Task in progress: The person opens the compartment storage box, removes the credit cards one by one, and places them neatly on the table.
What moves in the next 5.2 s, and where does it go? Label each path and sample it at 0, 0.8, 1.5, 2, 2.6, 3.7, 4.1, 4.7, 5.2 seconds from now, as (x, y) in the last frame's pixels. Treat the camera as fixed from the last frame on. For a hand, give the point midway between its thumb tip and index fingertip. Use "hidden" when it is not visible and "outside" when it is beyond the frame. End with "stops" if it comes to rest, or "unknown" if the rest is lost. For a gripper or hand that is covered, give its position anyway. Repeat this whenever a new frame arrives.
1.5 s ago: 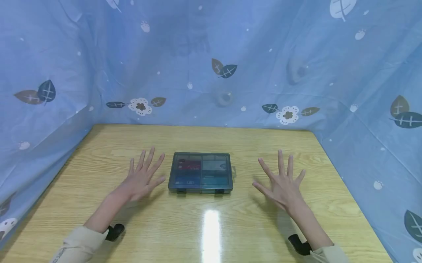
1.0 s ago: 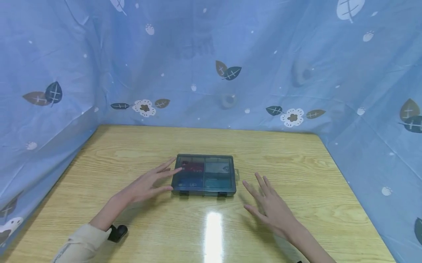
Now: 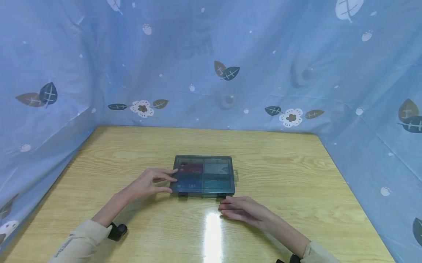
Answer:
right hand: (225, 203) (218, 197) (218, 198) (214, 199) (209, 206) (177, 195) (178, 195) (182, 207) (211, 202)

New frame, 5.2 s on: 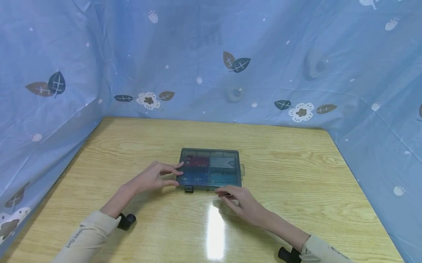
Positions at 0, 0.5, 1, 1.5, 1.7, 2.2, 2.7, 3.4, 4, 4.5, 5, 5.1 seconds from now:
translucent gray compartment storage box: (210, 169) (209, 170) (209, 170) (209, 170) (209, 170) (210, 170) (209, 170) (210, 171) (209, 170) (210, 161) (210, 156) (211, 156)
right hand: (218, 197) (238, 187) (237, 188) (238, 187) (238, 188) (236, 186) (236, 188) (234, 181) (235, 161) (239, 130) stops

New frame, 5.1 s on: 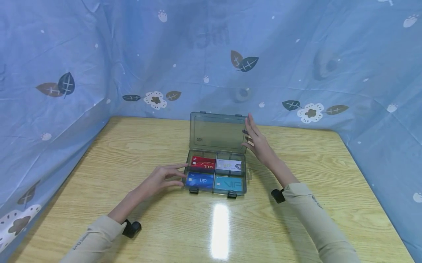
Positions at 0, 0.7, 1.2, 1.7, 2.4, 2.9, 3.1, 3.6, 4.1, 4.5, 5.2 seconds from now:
right hand: (245, 132) (242, 133) (241, 136) (241, 137) (240, 138) (241, 138) (241, 138) (245, 138) (252, 145) (254, 155) (253, 181)

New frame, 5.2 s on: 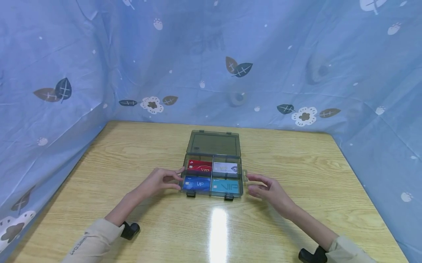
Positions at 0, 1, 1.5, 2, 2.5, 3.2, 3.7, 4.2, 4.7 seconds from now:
right hand: (249, 183) (239, 189) (237, 193) (235, 193) (235, 187) (239, 190) (237, 180) (232, 183) (238, 180)

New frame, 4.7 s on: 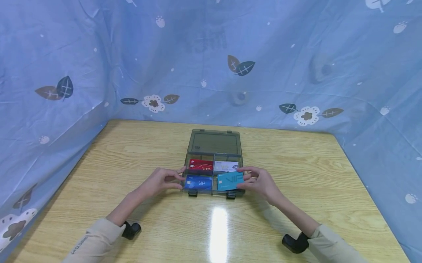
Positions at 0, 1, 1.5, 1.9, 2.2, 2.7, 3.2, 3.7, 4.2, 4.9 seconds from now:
light blue VIP card: (230, 181) (248, 176) (263, 172) (271, 171) (273, 168) (272, 160) (272, 152) (272, 150) (269, 150) (268, 148)
right hand: (239, 180) (259, 176) (274, 173) (283, 171) (285, 168) (284, 160) (282, 153) (281, 149) (279, 149) (277, 148)

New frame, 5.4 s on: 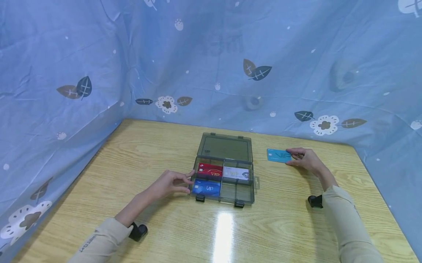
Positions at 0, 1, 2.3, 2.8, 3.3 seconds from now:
right hand: (289, 157) (288, 157) (297, 157) (283, 165) (272, 175)

